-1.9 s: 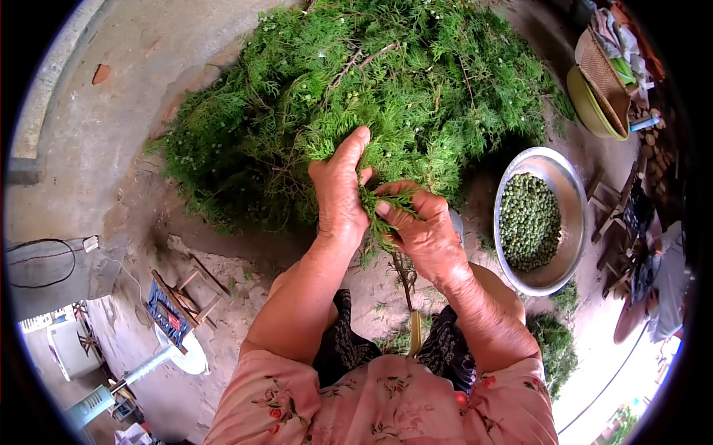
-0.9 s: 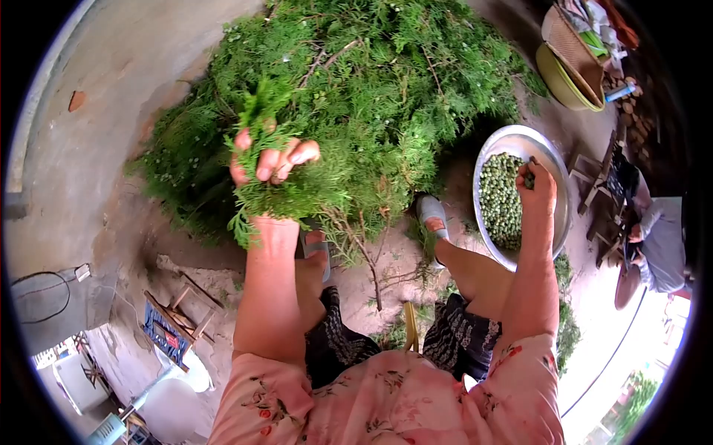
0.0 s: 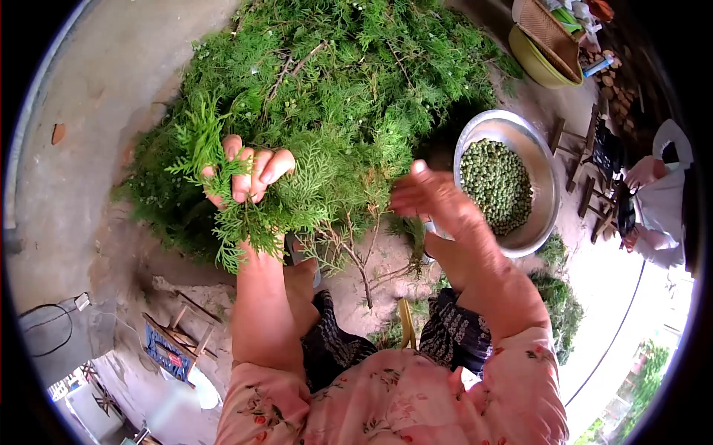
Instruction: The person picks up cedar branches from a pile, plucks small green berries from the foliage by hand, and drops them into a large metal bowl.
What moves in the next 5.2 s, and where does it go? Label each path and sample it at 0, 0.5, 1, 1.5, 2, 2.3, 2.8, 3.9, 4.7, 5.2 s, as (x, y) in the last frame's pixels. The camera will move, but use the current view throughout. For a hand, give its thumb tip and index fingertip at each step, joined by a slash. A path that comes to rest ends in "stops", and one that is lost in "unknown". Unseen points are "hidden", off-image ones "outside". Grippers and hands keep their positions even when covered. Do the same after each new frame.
large leafy cedar branch: (292, 195) (315, 164) (343, 144) (338, 137) (311, 141) (322, 150) (312, 153) (330, 160) stops
left hand: (207, 164)/(227, 160) (222, 143)/(236, 123) (343, 168)/(323, 166) (360, 168)/(338, 135) (330, 157)/(318, 137) (340, 167)/(329, 141) (321, 144)/(325, 140) (341, 157)/(336, 150) (348, 163)/(362, 161) (323, 158)/(330, 160)
right hand: (424, 162)/(408, 183) (363, 188)/(362, 165) (354, 185)/(351, 167) (338, 193)/(336, 186) (371, 156)/(375, 123) (370, 140)/(352, 120) (356, 151)/(352, 147) (368, 156)/(362, 146) (373, 150)/(365, 153) (381, 140)/(370, 149)

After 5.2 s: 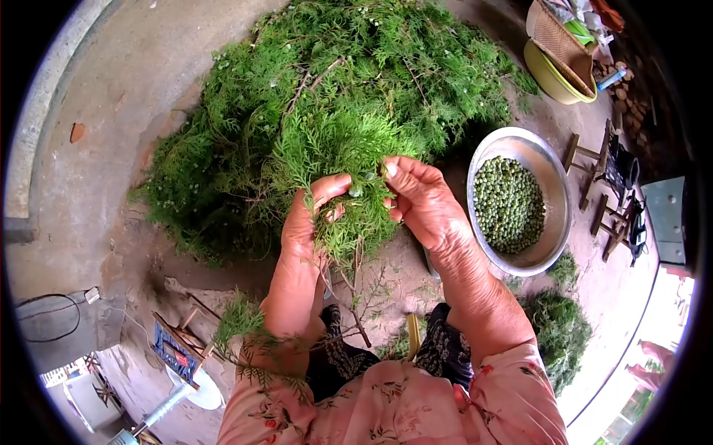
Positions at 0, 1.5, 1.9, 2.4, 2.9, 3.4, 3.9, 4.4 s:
large leafy cedar branch: (348, 180) (345, 179) (346, 180) (343, 180) (343, 174) (336, 171) (331, 172) (337, 168)
left hand: (337, 179)/(344, 179) (351, 171)/(342, 163) (348, 180)/(350, 177) (325, 174)/(338, 174) (359, 181)/(349, 177) (351, 197)/(346, 193) (353, 199)/(345, 193) (343, 199)/(345, 172)
right hand: (392, 163)/(382, 171) (391, 173)/(389, 162) (371, 185)/(369, 177) (429, 155)/(415, 148) (433, 149)/(423, 141) (364, 211)/(368, 182) (363, 203)/(362, 191) (437, 147)/(427, 142)

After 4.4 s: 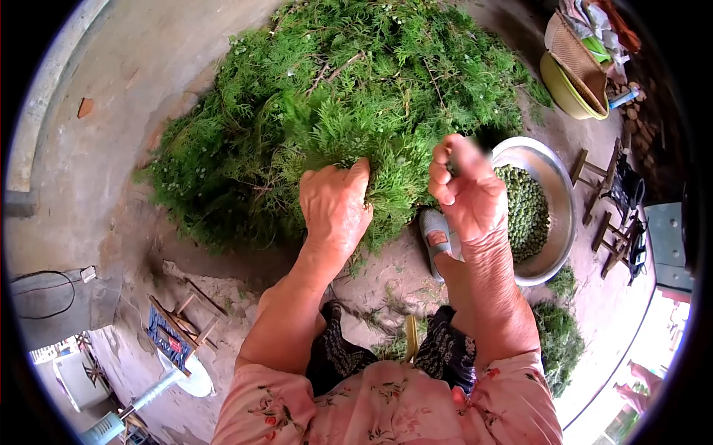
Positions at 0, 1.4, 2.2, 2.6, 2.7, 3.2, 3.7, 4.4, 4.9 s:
large leafy cedar branch: (356, 161) (351, 155) (371, 155) (389, 170) (389, 177) (384, 182) (377, 179) (388, 180) (405, 184)
left hand: (359, 194)/(364, 166) (362, 193)/(375, 170) (383, 194)/(396, 178) (397, 199)/(397, 175) (398, 195)/(393, 177) (383, 189)/(359, 174) (386, 184)/(373, 166) (398, 194)/(381, 170) (384, 180)/(393, 172)
right hand: (462, 149)/(451, 143) (469, 149)/(467, 143) (424, 172)/(419, 174) (428, 167)/(425, 171) (429, 167)/(424, 170) (454, 153)/(447, 155) (452, 156)/(446, 156) (411, 191)/(408, 178) (501, 166)/(494, 165)

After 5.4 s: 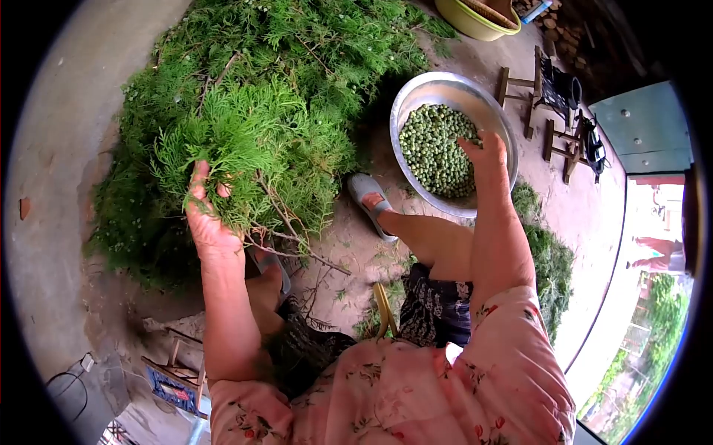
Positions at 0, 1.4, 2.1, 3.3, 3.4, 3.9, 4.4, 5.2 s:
large leafy cedar branch: (256, 167) (285, 228) (324, 258) (313, 296) (314, 294) (290, 304) (279, 288) (324, 245)
left hand: (198, 172)/(205, 157) (218, 206)/(228, 184) (364, 352)/(350, 327) (344, 324)/(353, 300) (343, 322)/(353, 298) (311, 318)/(319, 293) (291, 304)/(298, 279) (310, 336)/(307, 327)
right hand: (461, 143)/(475, 136) (363, 273)/(349, 257) (433, 302)/(419, 298) (410, 314)/(399, 307) (408, 315)/(394, 308) (427, 301)/(414, 282) (392, 322)/(401, 290) (431, 302)/(426, 292)

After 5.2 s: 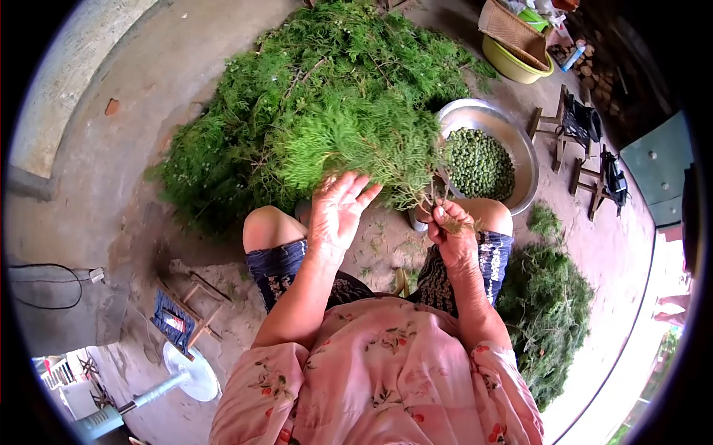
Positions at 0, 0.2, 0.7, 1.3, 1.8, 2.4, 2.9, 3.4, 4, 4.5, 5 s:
large leafy cedar branch: (368, 150) (368, 157) (427, 150) (553, 303) hidden hidden hidden hidden hidden hidden hidden
small leafy cedar branch: hidden hidden hidden hidden hidden (351, 148) (347, 137) (297, 92) (328, 91) (342, 96) (353, 101)
left hand: (346, 178)/(345, 174) (332, 162)/(334, 161) (305, 157)/(303, 146) (324, 161)/(327, 151) (265, 158)/(272, 156) (266, 118)/(270, 116) (285, 106)/(290, 106) (302, 98)/(310, 102) (322, 100)/(328, 96) (350, 107)/(349, 110) (342, 107)/(349, 116)
right hand: (437, 209)/(434, 203) (440, 212)/(438, 205) (487, 208)/(482, 207) (541, 308)/(546, 308) (551, 206)/(533, 213) (384, 152)/(387, 154) (378, 141)/(381, 143) (333, 127)/(331, 122) (380, 72)/(381, 68) (369, 91)/(371, 83) (403, 60)/(401, 59)

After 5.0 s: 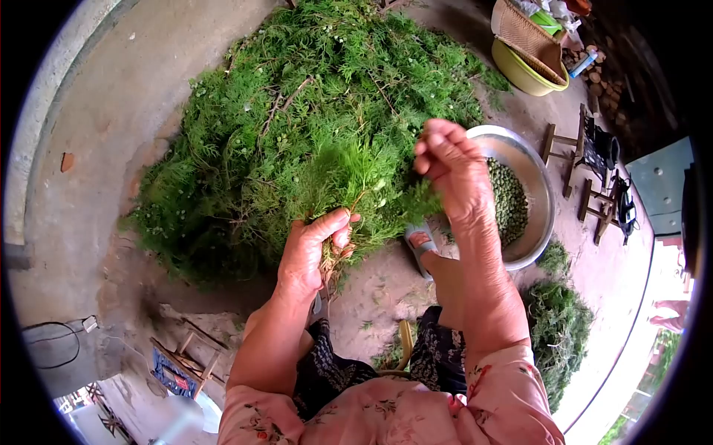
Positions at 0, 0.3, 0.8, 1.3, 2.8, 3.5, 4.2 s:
small leafy cedar branch: (359, 198) (362, 196) (345, 198) (351, 197) (342, 203) (353, 187) (388, 227)
left hand: (342, 210)/(353, 217) (344, 206)/(353, 215) (350, 205)/(358, 215) (339, 207)/(349, 217) (328, 202)/(334, 208) (339, 198)/(351, 199) (379, 247)/(394, 231)
right hand: (442, 129)/(437, 123) (392, 165)/(382, 162) (389, 165)/(395, 164) (381, 166)/(368, 170) (471, 162)/(466, 155) (387, 219)/(379, 197) (414, 175)/(411, 158)

